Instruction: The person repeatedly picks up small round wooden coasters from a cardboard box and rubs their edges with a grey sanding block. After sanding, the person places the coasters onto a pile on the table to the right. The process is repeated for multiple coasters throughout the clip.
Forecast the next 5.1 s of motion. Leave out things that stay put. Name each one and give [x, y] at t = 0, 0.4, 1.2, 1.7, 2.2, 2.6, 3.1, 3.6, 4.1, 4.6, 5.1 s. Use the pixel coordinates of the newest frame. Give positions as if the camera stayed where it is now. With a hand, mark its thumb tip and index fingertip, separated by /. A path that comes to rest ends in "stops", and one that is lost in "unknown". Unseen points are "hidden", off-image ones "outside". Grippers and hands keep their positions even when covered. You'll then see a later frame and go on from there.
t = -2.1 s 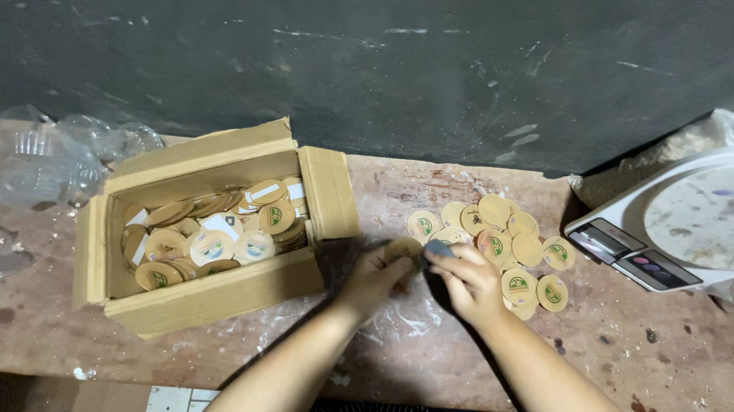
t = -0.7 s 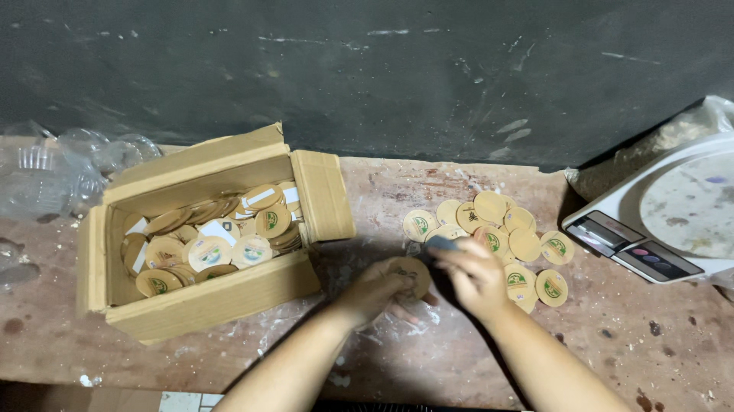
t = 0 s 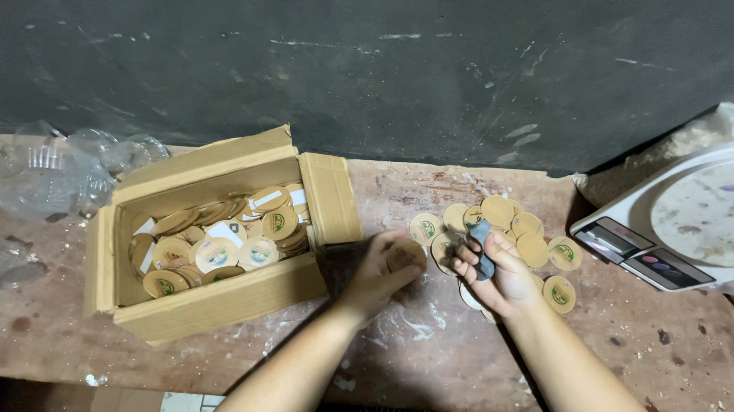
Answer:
grey sanding block: [481, 246] [435, 263] [440, 253] [437, 255] [436, 250] [439, 249] [439, 250] [436, 243] [458, 255] [434, 257] [437, 257]
round wooden coaster with dark print: [405, 257] [406, 250] [414, 264] [410, 264] [413, 270] [415, 272] [417, 273] [422, 277] [403, 259] [402, 254] [407, 265]
left hand: [418, 271]/[405, 235] [418, 260]/[412, 245] [420, 267]/[419, 262] [416, 266]/[416, 264] [421, 272]/[417, 269] [423, 274]/[416, 273] [422, 278]/[419, 271] [427, 279]/[424, 275] [412, 261]/[412, 251] [418, 258]/[401, 251] [416, 274]/[413, 275]
right hand: [489, 234]/[481, 243] [429, 277]/[417, 272] [435, 261]/[429, 257] [432, 265]/[427, 263] [432, 261]/[426, 257] [435, 261]/[428, 257] [436, 263]/[431, 261] [434, 255]/[429, 253] [460, 250]/[450, 252] [433, 273]/[428, 268] [439, 270]/[432, 265]

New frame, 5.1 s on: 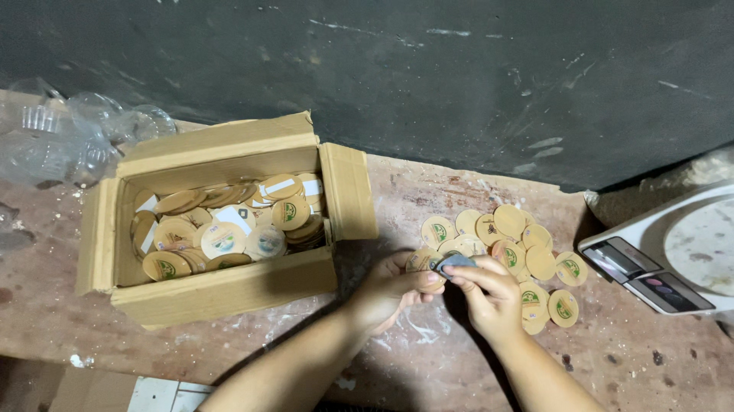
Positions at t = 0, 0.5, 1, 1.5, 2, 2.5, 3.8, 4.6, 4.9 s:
grey sanding block: [454, 263] [452, 261] [454, 259] [455, 263] [458, 276] [473, 245] [474, 255] [448, 261] [443, 256]
round wooden coaster with dark print: [425, 269] [423, 264] [425, 273] [425, 279] [424, 296] [431, 300] [424, 263] [409, 261] [410, 268]
left hand: [435, 279]/[430, 280] [437, 271]/[427, 273] [436, 278]/[431, 277] [433, 280]/[424, 278] [427, 305]/[428, 298] [440, 318]/[444, 296] [427, 276]/[425, 254] [413, 266]/[413, 242] [415, 273]/[417, 254]
right hand: [455, 276]/[448, 270] [448, 269]/[441, 264] [451, 272]/[445, 269] [456, 272]/[441, 275] [463, 288]/[450, 286] [476, 259]/[470, 256] [475, 251]/[470, 248] [438, 278]/[435, 270] [439, 271]/[434, 264]

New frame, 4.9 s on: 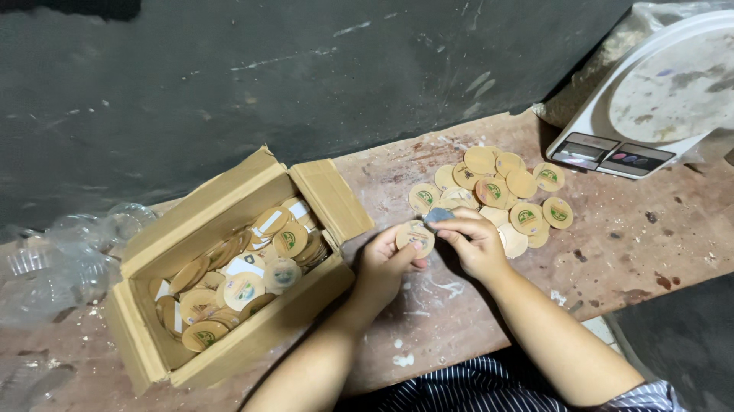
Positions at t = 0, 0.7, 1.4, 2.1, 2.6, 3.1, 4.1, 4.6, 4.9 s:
grey sanding block: [437, 216] [433, 219] [439, 224] [441, 225] [439, 225] [452, 213] [452, 224] [448, 227] [443, 232]
round wooden coaster with dark print: [414, 239] [418, 248] [421, 251] [423, 253] [419, 250] [419, 240] [421, 242] [421, 235] [422, 235]
left hand: [420, 242]/[415, 225] [421, 251]/[424, 237] [423, 257]/[430, 249] [425, 257]/[432, 249] [425, 249]/[426, 248] [424, 244]/[425, 228] [426, 245]/[415, 217] [433, 256]/[414, 215] [433, 253]/[410, 214]
right hand: [439, 231]/[433, 226] [435, 232]/[427, 229] [443, 237]/[435, 236] [443, 235]/[435, 236] [444, 238]/[436, 236] [453, 228]/[448, 223] [442, 236]/[445, 210] [436, 250]/[438, 216] [431, 257]/[431, 226]

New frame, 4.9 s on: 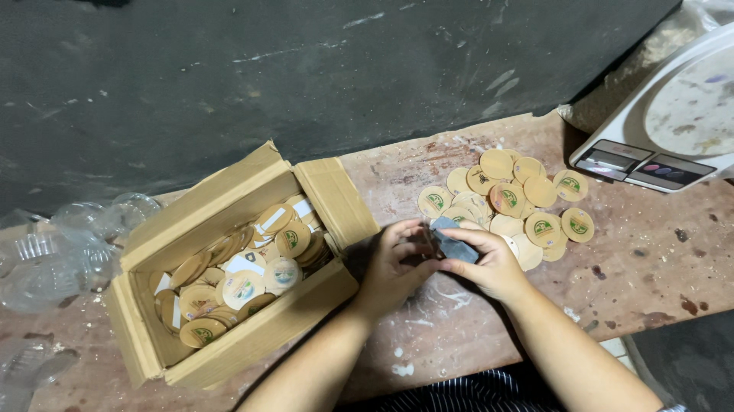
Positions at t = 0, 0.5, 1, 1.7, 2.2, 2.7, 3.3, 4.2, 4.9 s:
round wooden coaster with dark print: [430, 243] [428, 254] [427, 260] [429, 264] [430, 262] [435, 255] [429, 256] [429, 266] [437, 265]
left hand: [440, 264]/[419, 220] [438, 275]/[425, 231] [439, 278]/[433, 234] [445, 287]/[436, 243] [440, 285]/[433, 242] [440, 278]/[435, 238] [427, 248]/[427, 233] [426, 250]/[429, 239] [432, 261]/[424, 237]
right hand: [438, 266]/[440, 233] [454, 256]/[435, 256] [461, 257]/[434, 263] [464, 247]/[439, 250] [469, 255]/[442, 258] [459, 241]/[442, 241] [457, 240]/[436, 243] [452, 246]/[433, 250] [455, 243]/[440, 245]

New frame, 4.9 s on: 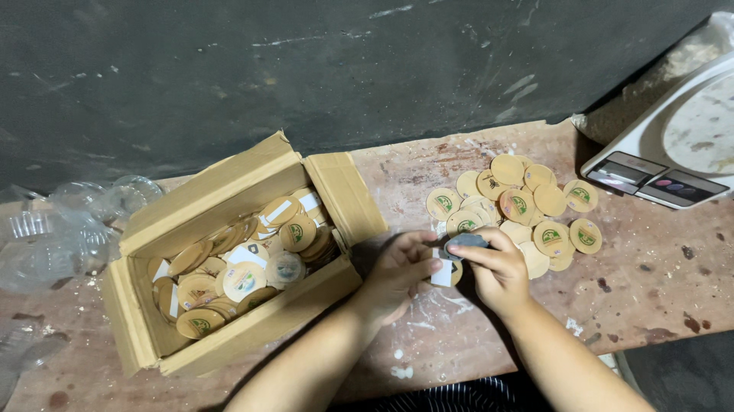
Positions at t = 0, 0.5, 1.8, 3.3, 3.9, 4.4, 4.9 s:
grey sanding block: [464, 243] [457, 239] [514, 203] [509, 217] [488, 229] [456, 234] [462, 217]
round wooden coaster with dark print: [443, 268] [427, 250] hidden [576, 198] stops
round wooden coaster with plain back: [244, 282] [244, 282] [244, 282] [248, 225] [429, 237] [423, 215] [435, 228]
left hand: [441, 264]/[433, 239] [425, 246]/[420, 231] [426, 265]/[422, 234] [236, 252]/[223, 260] [443, 246]/[439, 239] [433, 217]/[428, 219] [443, 232]/[444, 224]
right hand: [466, 247]/[451, 248] [462, 244]/[446, 245] [506, 209]/[509, 197] [496, 228]/[501, 208] [485, 244]/[479, 234] [458, 235]/[441, 237] [470, 225]/[453, 221]

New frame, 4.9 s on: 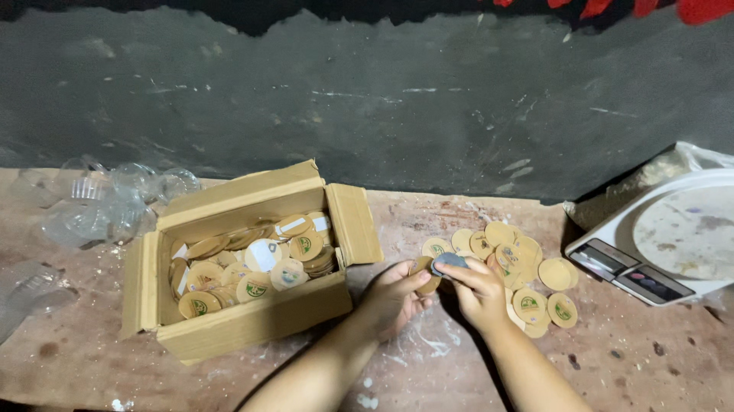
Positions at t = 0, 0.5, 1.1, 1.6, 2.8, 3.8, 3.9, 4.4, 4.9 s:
grey sanding block: [448, 263] [438, 274] [446, 264] [455, 264] [439, 279] [430, 287] [426, 294] [448, 274] [445, 284]
left hand: [429, 274]/[432, 268] [423, 264]/[422, 261] [428, 267]/[427, 263] [433, 278]/[436, 272] [422, 272]/[420, 274] [421, 269]/[419, 273] [421, 269]/[424, 267] [427, 276]/[427, 277] [428, 278]/[415, 281]
right hand: [455, 273]/[440, 265] [443, 279]/[428, 278] [439, 275]/[431, 270] [450, 279]/[444, 271] [447, 285]/[429, 282] [440, 296]/[422, 294] [438, 296]/[420, 297] [451, 280]/[439, 274] [444, 290]/[435, 288]

